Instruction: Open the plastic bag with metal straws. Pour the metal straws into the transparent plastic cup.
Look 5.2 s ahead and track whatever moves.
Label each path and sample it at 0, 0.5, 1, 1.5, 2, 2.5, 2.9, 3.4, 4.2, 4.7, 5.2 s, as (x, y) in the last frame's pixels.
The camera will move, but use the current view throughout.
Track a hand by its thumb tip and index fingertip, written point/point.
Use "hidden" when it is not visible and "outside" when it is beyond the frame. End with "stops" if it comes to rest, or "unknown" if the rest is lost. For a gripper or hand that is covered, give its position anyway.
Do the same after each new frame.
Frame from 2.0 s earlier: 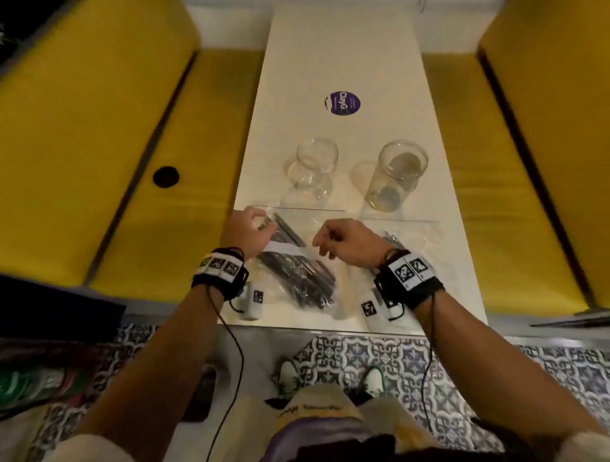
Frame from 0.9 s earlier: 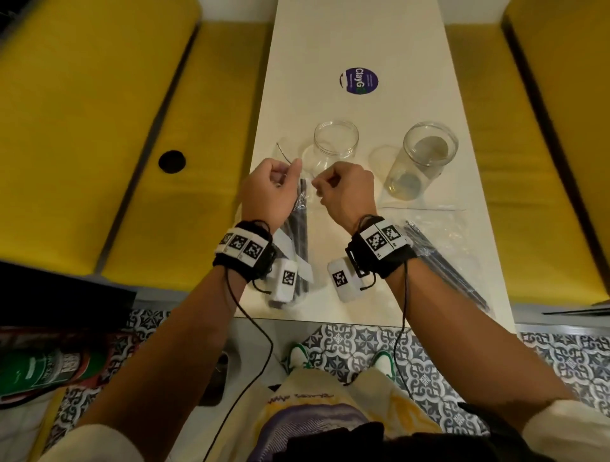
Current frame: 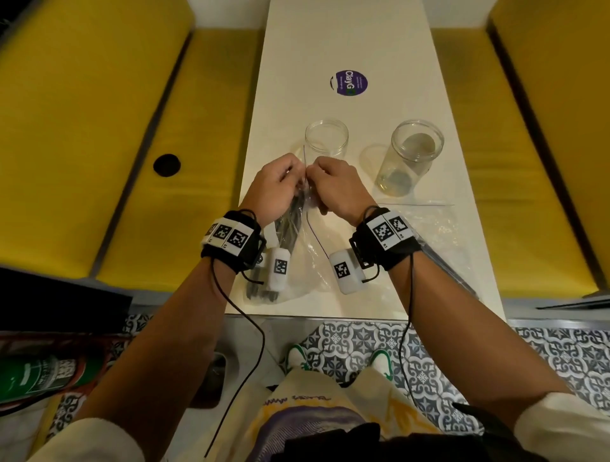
clear zip bag with white label: (300, 229) (307, 220) (307, 220) (305, 205) (303, 208) (310, 197) (279, 185) (295, 201) (344, 205) (362, 206) (311, 161)
bundle of thick wrapped metal straws: (286, 233) (294, 222) (291, 225) (302, 215) (301, 212) (305, 213) (286, 199) (300, 206) (339, 188) (353, 188) (296, 157)
left hand: (299, 166)/(302, 182) (294, 166)/(303, 175) (308, 167)/(307, 174) (291, 163)/(289, 156) (240, 181)/(254, 178) (268, 173)/(277, 178) (257, 184)/(277, 193) (273, 182)/(281, 184) (342, 160)/(347, 159) (353, 146)/(359, 158) (293, 130)/(293, 133)
right hand: (313, 167)/(314, 185) (322, 157)/(319, 177) (315, 176)/(315, 175) (311, 190)/(324, 167) (378, 194)/(362, 167) (345, 165)/(340, 172) (314, 183)/(308, 169) (283, 210)/(295, 181) (327, 180)/(337, 158) (364, 158)/(355, 168) (338, 159)/(351, 148)

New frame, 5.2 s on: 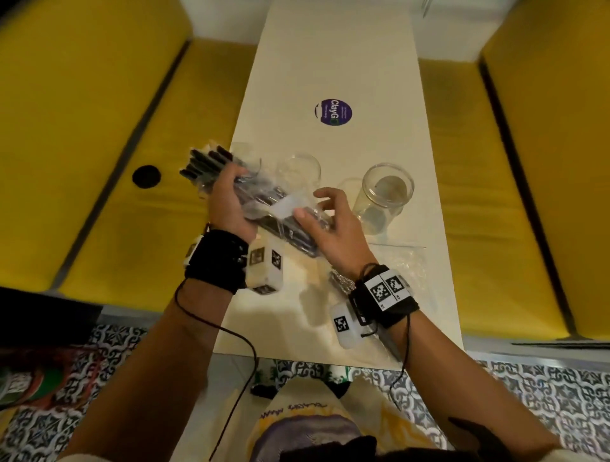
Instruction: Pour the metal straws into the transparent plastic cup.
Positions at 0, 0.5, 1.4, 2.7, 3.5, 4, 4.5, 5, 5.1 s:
clear zip bag with white label: (272, 205) (283, 148) (298, 107) (275, 120) (267, 113) (266, 133) (276, 97) (248, 197) (250, 233)
bundle of thick wrapped metal straws: (255, 200) (298, 176) (329, 137) (314, 148) (305, 139) (297, 155) stops
left hand: (255, 172)/(257, 173) (272, 151)/(286, 159) (316, 201)/(277, 158) (310, 195)/(279, 165) (306, 200)/(274, 167) (298, 200)/(275, 171) (309, 195)/(280, 162) (250, 180)/(252, 181) (267, 206)/(265, 206)
right hand: (296, 208)/(314, 194) (309, 148)/(338, 138) (343, 95)/(356, 83) (319, 107)/(324, 95) (283, 125)/(305, 74) (295, 150)/(298, 102) (329, 110)/(334, 67) (309, 195)/(302, 185) (289, 227)/(288, 212)

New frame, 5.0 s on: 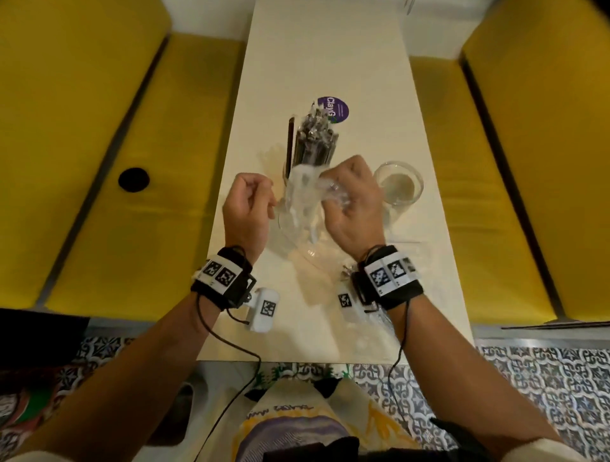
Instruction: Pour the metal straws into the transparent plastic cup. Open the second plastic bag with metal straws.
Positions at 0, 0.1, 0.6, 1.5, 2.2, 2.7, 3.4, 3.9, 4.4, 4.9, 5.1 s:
clear zip bag with white label: (310, 205) (296, 237) (283, 265) (285, 246) stops
clear zip bag: (396, 286) (396, 286) (396, 286) (397, 296) (428, 293) (407, 290) (404, 283) (410, 278) (402, 263) (408, 256) (402, 258)
bundle of thin wrapped metal straws: (381, 297) (381, 297) (381, 297) (388, 305) (408, 296) (398, 299) (387, 299) (399, 288) (390, 270) (402, 268) (391, 268)
left hand: (266, 182)/(268, 183) (283, 208)/(281, 208) (283, 265)/(287, 255) (353, 241)/(357, 241) (377, 219)/(379, 226) (394, 218)/(388, 216) (379, 213)/(388, 215) (392, 227)/(377, 221) (349, 211)/(363, 212) (374, 201)/(377, 217) (360, 203)/(365, 223)
right hand: (330, 196)/(322, 185) (306, 229)/(303, 213) (304, 279)/(292, 259) (363, 252)/(357, 240) (401, 227)/(397, 223) (392, 230)/(397, 237) (434, 217)/(438, 227) (421, 248)/(436, 213) (451, 237)/(456, 217) (443, 215)/(424, 208) (445, 273)/(422, 218)

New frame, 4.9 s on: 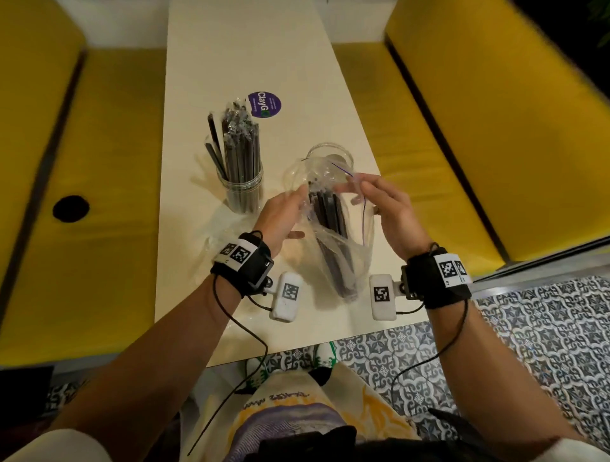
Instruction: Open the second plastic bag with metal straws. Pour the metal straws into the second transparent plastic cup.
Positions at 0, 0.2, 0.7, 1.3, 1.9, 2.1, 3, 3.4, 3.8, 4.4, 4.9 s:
clear zip bag: (332, 227) (327, 230) (347, 210) (350, 214) (344, 218) (334, 218) (387, 152) (402, 97) (393, 128) (335, 133) (333, 142)
bundle of thin wrapped metal straws: (333, 240) (324, 243) (348, 225) (345, 227) (331, 215) (322, 215) (368, 158) (402, 101) (387, 134) (337, 131) (333, 139)
left hand: (304, 184)/(312, 199) (292, 188)/(300, 206) (305, 195)/(325, 198) (301, 164)/(311, 177) (342, 192)/(345, 191) (338, 195)/(334, 188) (342, 145)/(362, 146) (336, 113)/(362, 155) (346, 192)/(297, 149) (341, 191)/(317, 160) (336, 189)/(317, 154)
right hand: (363, 184)/(349, 182) (378, 238)/(350, 191) (330, 238)/(349, 207) (344, 240)/(341, 231) (333, 229)/(327, 221) (310, 220)/(317, 192) (374, 144)/(439, 117) (400, 71)/(465, 43) (408, 106)/(450, 82) (321, 112)/(337, 83) (321, 139)/(333, 96)

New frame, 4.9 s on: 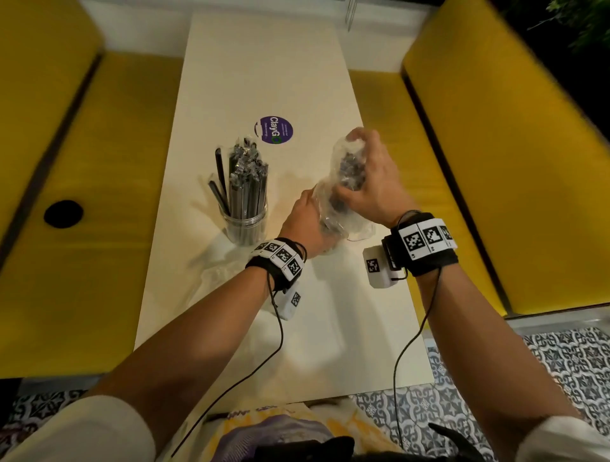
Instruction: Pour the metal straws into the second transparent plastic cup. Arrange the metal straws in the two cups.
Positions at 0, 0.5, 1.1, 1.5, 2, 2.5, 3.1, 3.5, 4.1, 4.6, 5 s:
clear zip bag: (345, 191) (352, 178) (344, 172) (344, 173) (352, 162) (365, 134) (334, 263) (317, 297) (314, 302) (322, 293) (322, 293)
bundle of thin wrapped metal straws: (345, 186) (345, 188) (335, 195) (334, 198) (334, 198) (334, 198) (334, 198) (334, 198) (334, 198) (334, 194) (332, 189)
left hand: (343, 234)/(326, 195) (341, 236)/(322, 193) (343, 234)/(317, 196) (344, 235)/(321, 195) (340, 232)/(316, 188) (338, 231)/(319, 186) (293, 237)/(299, 222) (317, 285)/(319, 271) (289, 278)/(301, 261) (333, 232)/(298, 186) (341, 224)/(316, 189)
right hand: (332, 186)/(350, 143) (339, 183)/(380, 127) (335, 176)/(358, 145) (344, 173)/(360, 148) (355, 171)/(372, 137) (378, 153)/(397, 126) (354, 280)/(360, 262) (326, 313)/(330, 284) (327, 294)/(321, 290) (326, 203)/(347, 174) (344, 186)/(355, 167)

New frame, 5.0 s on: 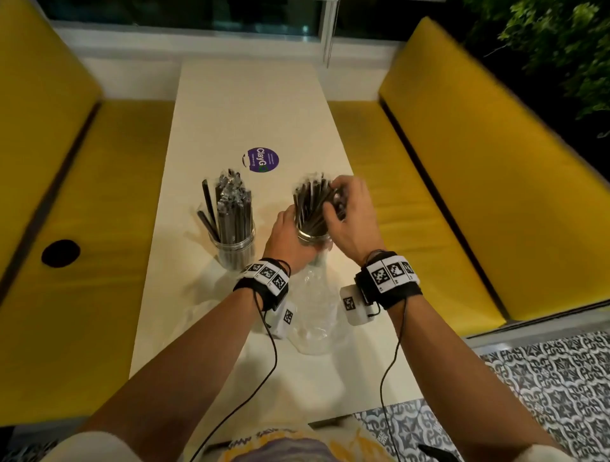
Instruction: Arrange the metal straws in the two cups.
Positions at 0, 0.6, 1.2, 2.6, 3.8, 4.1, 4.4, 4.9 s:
bundle of thin wrapped metal straws: (315, 210) (313, 210) (312, 212) (312, 214) (311, 222) (313, 218) (311, 222) (314, 211)
right hand: (324, 206)/(332, 188) (325, 189)/(329, 193) (321, 189)/(320, 188) (290, 203)/(296, 191) (316, 195)/(312, 199) (321, 190)/(319, 189) (317, 202)/(318, 193) (300, 213)/(310, 172)

